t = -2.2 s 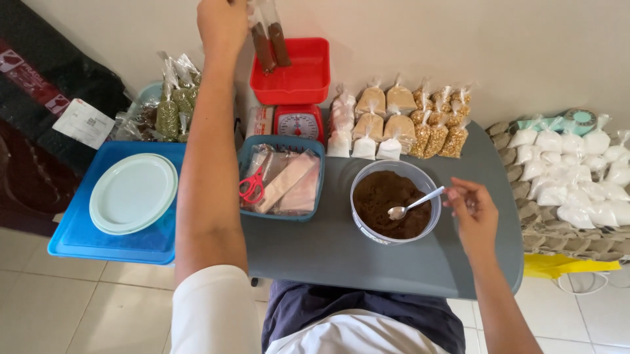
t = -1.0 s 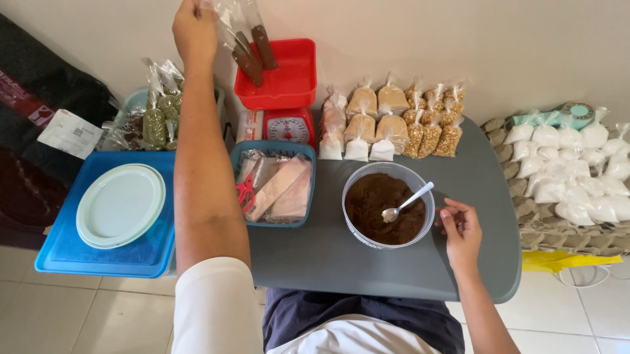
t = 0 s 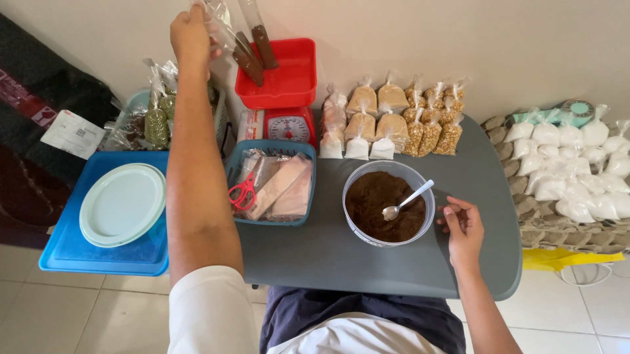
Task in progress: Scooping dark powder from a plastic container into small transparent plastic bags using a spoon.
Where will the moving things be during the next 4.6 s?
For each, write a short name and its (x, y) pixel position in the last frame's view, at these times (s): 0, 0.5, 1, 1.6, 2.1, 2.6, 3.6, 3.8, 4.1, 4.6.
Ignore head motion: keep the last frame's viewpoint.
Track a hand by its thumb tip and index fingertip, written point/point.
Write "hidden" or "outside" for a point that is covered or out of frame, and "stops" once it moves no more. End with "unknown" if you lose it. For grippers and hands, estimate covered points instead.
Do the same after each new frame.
narrow clear bag with dark powder: (236, 50) (243, 41) (312, 160) (314, 202) (322, 210) (348, 212) (323, 199) (344, 204) (348, 210) (351, 213)
left hand: (194, 7)/(208, 18) outside/(232, 4) (313, 156)/(319, 160) (312, 212)/(310, 218) (336, 214)/(321, 190) (350, 197)/(352, 192) (320, 193)/(319, 188) (345, 197)/(344, 195) (351, 202)/(351, 200) (358, 205)/(357, 203)
right hand: (448, 208)/(449, 201) (448, 208)/(450, 199) (456, 204)/(456, 197) (321, 208)/(321, 192) (334, 194)/(334, 189) (378, 187)/(380, 180) (419, 194)/(415, 191) (415, 195)/(411, 194) (411, 198)/(406, 198) (449, 183)/(435, 184)

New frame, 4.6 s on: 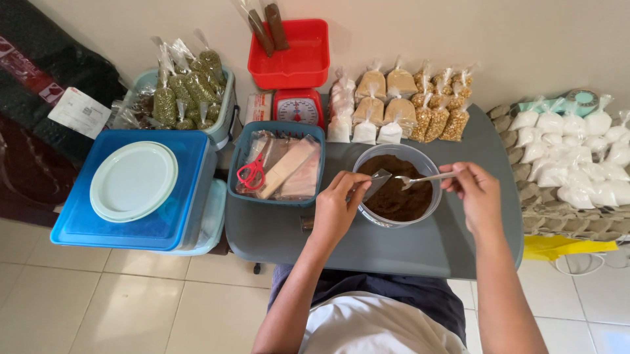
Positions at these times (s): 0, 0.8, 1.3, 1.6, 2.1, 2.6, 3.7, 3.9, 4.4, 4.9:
metal spoon: (423, 179) (427, 163) (427, 166) (421, 167) (410, 160) (384, 154) (409, 126) (428, 142) (413, 185) (420, 180)
narrow clear bag with dark powder: (361, 193) (366, 194) (367, 194) (368, 194) (366, 190) (348, 183) (348, 175) (345, 177) (332, 167) (344, 165)
left hand: (368, 185)/(368, 183) (375, 187)/(377, 180) (379, 186)/(380, 180) (384, 185)/(383, 181) (380, 181)/(376, 171) (353, 164)/(351, 155) (342, 153)/(344, 151) (339, 149)/(339, 147) (328, 142)/(327, 139) (341, 143)/(339, 139)
right hand: (457, 166)/(443, 166) (471, 139)/(455, 148) (463, 141)/(448, 150) (451, 139)/(437, 150) (422, 140)/(414, 149) (386, 136)/(387, 141) (460, 104)/(442, 113) (464, 118)/(450, 124) (432, 164)/(437, 156) (357, 175)/(364, 152)

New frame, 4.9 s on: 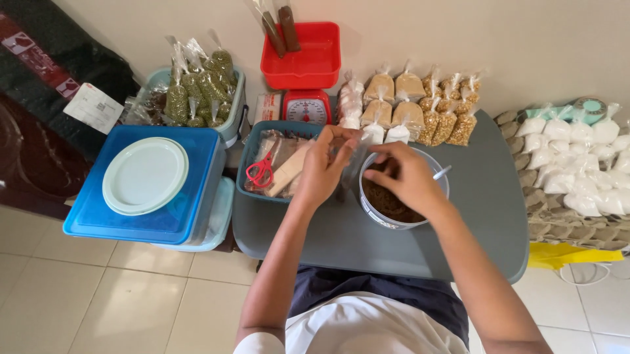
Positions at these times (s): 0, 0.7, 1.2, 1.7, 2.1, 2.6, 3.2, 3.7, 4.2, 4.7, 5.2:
narrow clear bag with dark powder: (353, 164) (349, 138) (342, 108) (330, 67) (280, 13) (264, 21) stops
long pack of plastic bags: (288, 170) (288, 170) (288, 170) (288, 170) (288, 170) (288, 170) (288, 170) (288, 170) (297, 161) (298, 160) (293, 158)
left hand: (351, 142)/(349, 138) (354, 153)/(353, 148) (360, 123)/(349, 123) (327, 43)/(323, 44) outside outside/(250, 2) (251, 2)/(239, 6) (250, 50)/(250, 53) (308, 169)/(298, 150) (310, 160)/(304, 148) (313, 160)/(303, 148)
right hand: (365, 174)/(373, 152) (365, 109)/(359, 88) (349, 168)/(349, 152) (381, 164)/(376, 144) (467, 183)/(466, 178) (458, 197)/(456, 193) (455, 198)/(453, 193) (448, 199)/(452, 196) (472, 195)/(453, 191) (424, 156)/(427, 146) (321, 145)/(325, 141)

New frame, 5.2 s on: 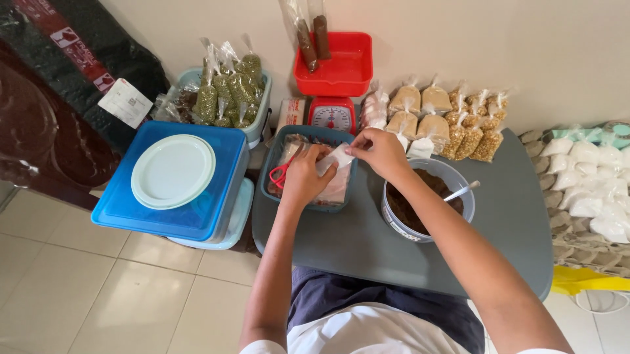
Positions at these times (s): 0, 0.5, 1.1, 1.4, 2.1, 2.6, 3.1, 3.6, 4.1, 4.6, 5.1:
empty narrow clear bag: hidden hidden hidden hidden hidden hidden (345, 150) (380, 127) (391, 173) (379, 195) (370, 226)
left hand: (338, 167)/(328, 155) (342, 175)/(337, 143) (342, 171)/(339, 146) (341, 173)/(336, 154) (336, 166)/(341, 144) (336, 166)/(339, 155) (341, 168)/(335, 159) (334, 167)/(328, 159) (337, 167)/(336, 153) (384, 207)/(380, 190) (384, 214)/(384, 197)
right hand: (348, 154)/(352, 150) (349, 145)/(347, 145) (348, 149)/(347, 147) (350, 145)/(348, 140) (350, 152)/(349, 143) (347, 166)/(348, 151) (355, 146)/(355, 142) (429, 103)/(428, 102) (414, 157)/(411, 145) (389, 192)/(391, 181) (404, 202)/(401, 183)

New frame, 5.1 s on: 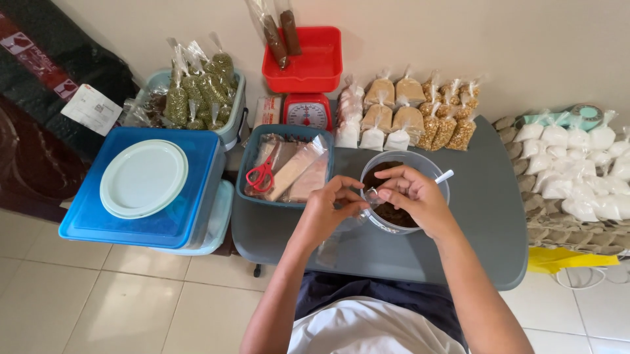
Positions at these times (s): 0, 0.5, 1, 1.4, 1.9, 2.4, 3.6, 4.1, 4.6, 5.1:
metal spoon: (437, 180) (437, 180) (437, 180) (437, 180) (437, 180) (437, 180) (437, 180) (419, 190) (416, 187) (407, 184)
empty narrow clear bag: (349, 220) (352, 214) (362, 221) (361, 209) (361, 204) (362, 209) stops
left hand: (363, 208)/(362, 190) (369, 194)/(369, 189) (374, 188)/(376, 186) (366, 185)/(369, 183) (369, 188)/(369, 184) (372, 192)/(373, 189) (371, 196)/(372, 191) (372, 194)/(372, 189) (369, 192)/(367, 189) (368, 192)/(366, 188)
right hand: (381, 194)/(378, 175) (390, 189)/(388, 175) (377, 208)/(384, 202) (359, 217)/(367, 215) (444, 172)/(458, 161) (399, 191)/(401, 183) (410, 189)/(410, 178) (433, 181)/(435, 177) (424, 183)/(417, 179) (415, 187)/(409, 185)

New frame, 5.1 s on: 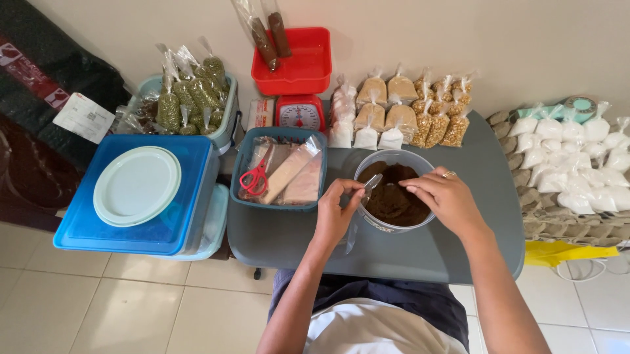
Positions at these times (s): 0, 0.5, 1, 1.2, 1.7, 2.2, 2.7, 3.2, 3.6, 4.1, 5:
metal spoon: (399, 185) (409, 192) (407, 193) (407, 194) (423, 188) (416, 193) (425, 189) (428, 179) (420, 182) stops
left hand: (362, 193)/(360, 189) (364, 193)/(363, 190) (365, 194)/(364, 189) (365, 194)/(365, 189) (367, 195)/(368, 191) (369, 196)/(369, 192) (370, 197)/(371, 193) (371, 197)/(371, 193) (373, 197)/(373, 194) (379, 193)/(379, 191) (383, 186)/(381, 186)
right hand: (409, 187)/(403, 185) (421, 183)/(417, 183) (415, 188)/(408, 190) (416, 187)/(408, 190) (454, 179)/(440, 177) (423, 180)/(418, 188) (458, 170)/(441, 175) (466, 162)/(448, 168) (457, 162)/(440, 168) (444, 165)/(428, 172) (444, 180)/(431, 181)

